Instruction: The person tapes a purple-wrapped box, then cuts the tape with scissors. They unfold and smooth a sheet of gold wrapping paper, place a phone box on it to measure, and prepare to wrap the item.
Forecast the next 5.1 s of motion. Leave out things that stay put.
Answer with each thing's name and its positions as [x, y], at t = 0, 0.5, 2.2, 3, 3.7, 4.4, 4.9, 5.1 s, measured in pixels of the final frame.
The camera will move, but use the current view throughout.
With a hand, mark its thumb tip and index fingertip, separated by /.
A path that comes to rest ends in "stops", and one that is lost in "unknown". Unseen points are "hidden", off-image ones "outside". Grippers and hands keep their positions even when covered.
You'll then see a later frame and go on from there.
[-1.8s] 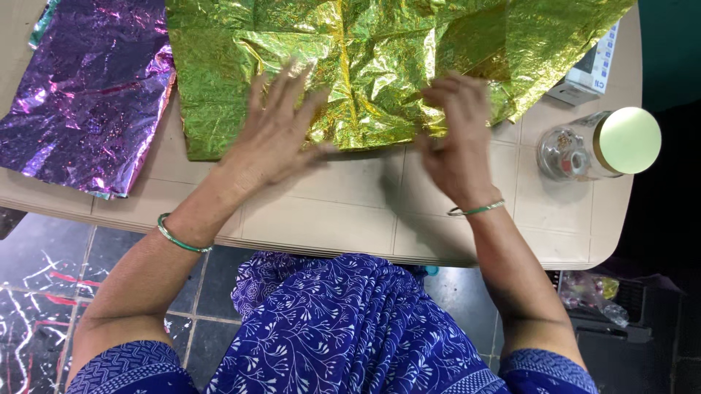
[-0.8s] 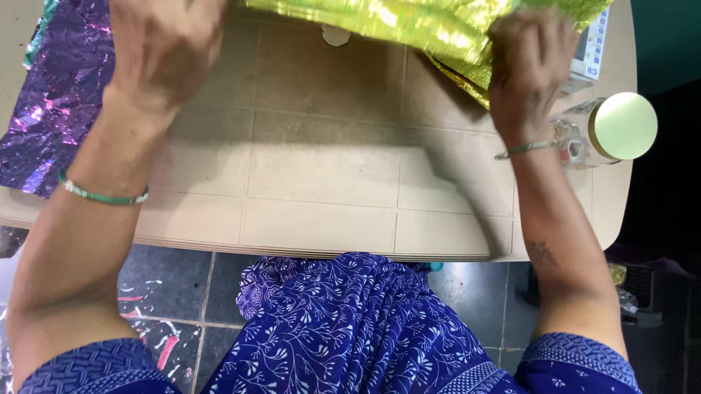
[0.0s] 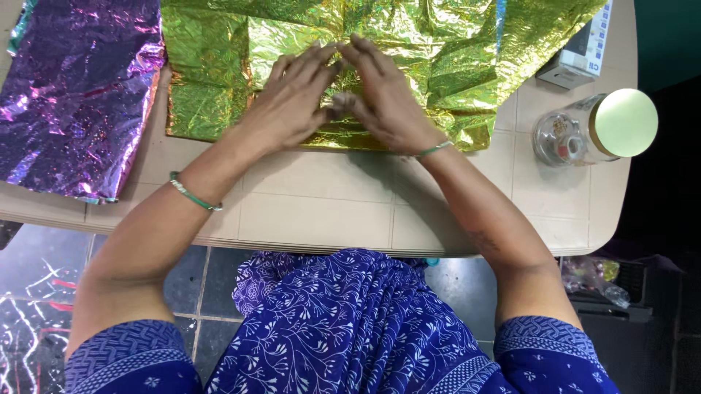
large gold wrapping sheet: [329, 49] [271, 84] stops
spare piece of gold wrapping paper: [542, 33] [542, 33] [446, 22] [385, 86] [361, 97] [342, 20] [321, 39] [326, 40]
left hand: [342, 107]/[336, 59] [271, 70]/[237, 18] [329, 111]/[324, 68] [313, 125]/[330, 93] [319, 115]/[348, 90] [327, 71]/[313, 59] [194, 91]/[135, 47] [70, 161]/[16, 128]
right hand: [339, 100]/[347, 46] [511, 72]/[563, 45] outside [412, 110]/[434, 80] [412, 97]/[410, 72] [350, 107]/[338, 58] [349, 113]/[344, 63] [349, 116]/[344, 70]

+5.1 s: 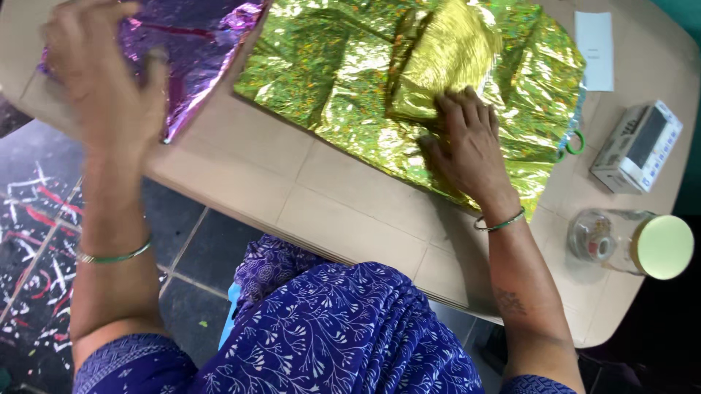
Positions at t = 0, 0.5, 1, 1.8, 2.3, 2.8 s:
spare piece of gold wrapping paper: [444, 63] [463, 44] [438, 35] [395, 19] stops
folded purple wrapping paper stack: [175, 44] [159, 46] [182, 56] [170, 61] [255, 18] [280, 10]
left hand: [168, 76]/[142, 26] [151, 117]/[152, 103] [223, 162]/[202, 104] [211, 131]/[195, 110] [208, 98]/[124, 0] [263, 43]/[263, 10]
right hand: [428, 136]/[443, 95] [473, 94]/[475, 97] unknown

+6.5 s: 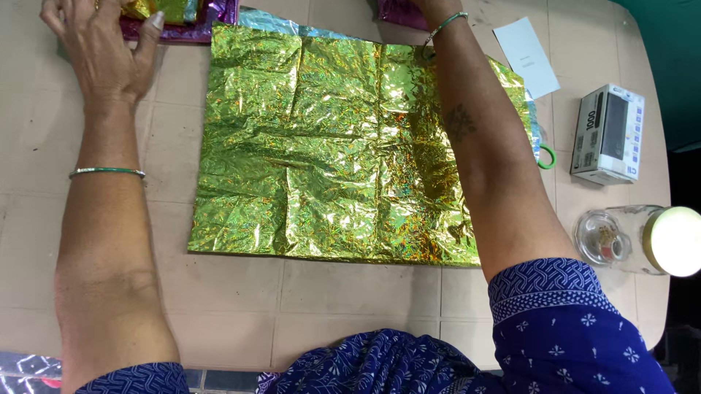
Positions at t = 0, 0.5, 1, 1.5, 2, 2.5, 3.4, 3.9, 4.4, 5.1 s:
large gold wrapping sheet: [350, 148] [356, 165] [361, 184] [361, 184] [361, 184] [361, 184] [361, 184] [361, 184] [361, 184] [341, 191]
folded purple wrapping paper stack: [186, 28] [181, 42] hidden hidden hidden hidden hidden hidden hidden hidden
green-handled scissors: [544, 156] [544, 156] [544, 156] [522, 169] [536, 143] [533, 233] stops

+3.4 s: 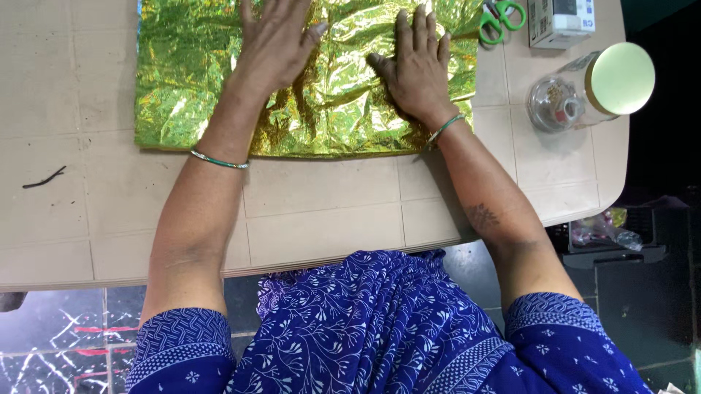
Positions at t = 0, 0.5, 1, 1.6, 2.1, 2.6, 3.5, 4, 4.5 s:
large gold wrapping sheet: [307, 55] [307, 55] [307, 55] [288, 82] [293, 73] [293, 71] [309, 46] hidden hidden
right hand: [375, 54]/[409, 12] [361, 74]/[399, 28] [383, 148]/[388, 125] [344, 132]/[343, 117] [348, 118]/[344, 107] [346, 116]/[334, 99] [452, 64]/[443, 60] unknown

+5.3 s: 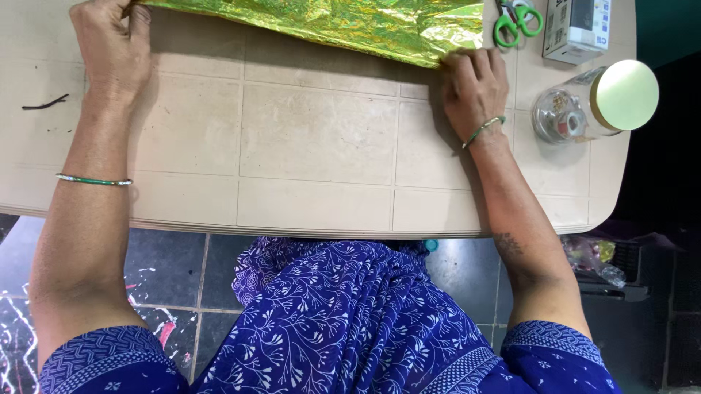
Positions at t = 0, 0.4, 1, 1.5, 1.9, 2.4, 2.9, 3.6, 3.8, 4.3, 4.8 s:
large gold wrapping sheet: [329, 20] [331, 33] outside stops
left hand: [140, 4]/[154, 12] [156, 40]/[184, 33] [303, 1]/outside [314, 23]/outside [276, 11]/outside outside outside outside outside outside outside
right hand: [452, 77]/[448, 62] [461, 90]/[461, 87] outside [353, 27]/outside [397, 38]/[456, 7] outside outside outside outside outside outside

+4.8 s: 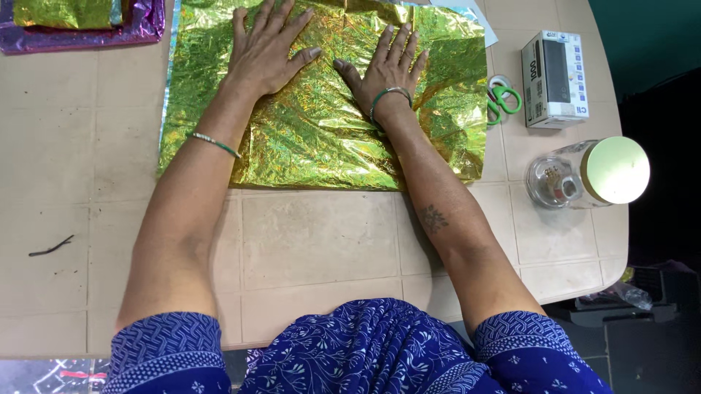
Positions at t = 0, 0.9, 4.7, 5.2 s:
large gold wrapping sheet: [325, 90] [325, 90] [329, 157] [322, 162]
left hand: [317, 49]/[310, 9] [318, 47]/[305, 6] [159, 161]/[160, 157] [169, 166]/[171, 162]
right hand: [338, 62]/[392, 24] [364, 40]/[406, 2] [460, 158]/[479, 141] [467, 155]/[483, 145]

